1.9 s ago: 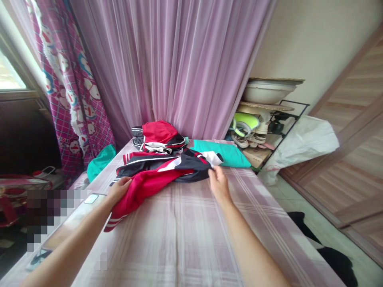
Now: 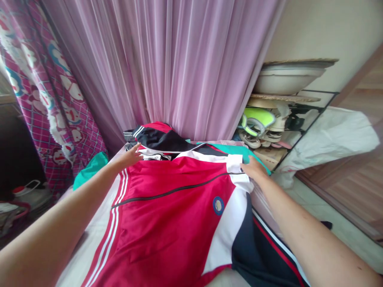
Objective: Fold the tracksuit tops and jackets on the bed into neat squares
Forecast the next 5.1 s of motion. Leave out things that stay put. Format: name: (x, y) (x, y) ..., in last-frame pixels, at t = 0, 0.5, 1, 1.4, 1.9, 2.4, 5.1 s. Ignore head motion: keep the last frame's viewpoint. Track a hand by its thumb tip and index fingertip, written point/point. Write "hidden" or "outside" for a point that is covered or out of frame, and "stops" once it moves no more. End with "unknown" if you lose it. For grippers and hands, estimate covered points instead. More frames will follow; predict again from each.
red, white and navy track jacket: hidden (176, 210) (180, 211) (180, 216) (179, 222) (176, 227) (175, 210)

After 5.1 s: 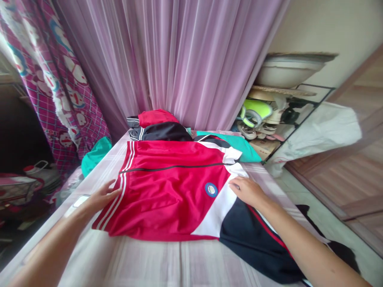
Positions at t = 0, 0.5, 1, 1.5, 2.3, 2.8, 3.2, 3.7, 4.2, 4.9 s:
red, white and navy track jacket: (177, 185) (176, 182) (179, 190) (178, 185) (178, 181) (179, 184) (180, 181) (180, 173) (185, 178) (182, 197)
left hand: (121, 189)/(116, 182) (107, 204)/(107, 190) (122, 226)/(125, 208) (121, 221)/(125, 213) (124, 210)/(122, 211) (120, 218)/(122, 211) unknown
right hand: (232, 184)/(229, 185) (279, 225)/(287, 235) (317, 264)/(302, 252) (264, 151)/(259, 140) (261, 197)/(260, 198) (265, 152)/(255, 151) (376, 130)/(380, 113) (251, 164)/(249, 162) (266, 188)/(263, 190) (243, 205)/(238, 194)

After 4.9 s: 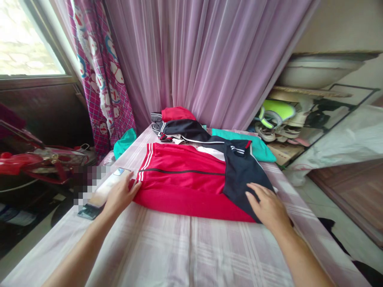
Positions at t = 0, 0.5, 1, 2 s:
left hand: (138, 182)/(133, 173) (143, 180)/(137, 182) (144, 182)/(136, 184) unknown
right hand: (249, 193)/(245, 185) (241, 195)/(238, 189) (261, 183)/(264, 183) (245, 172)/(248, 163)

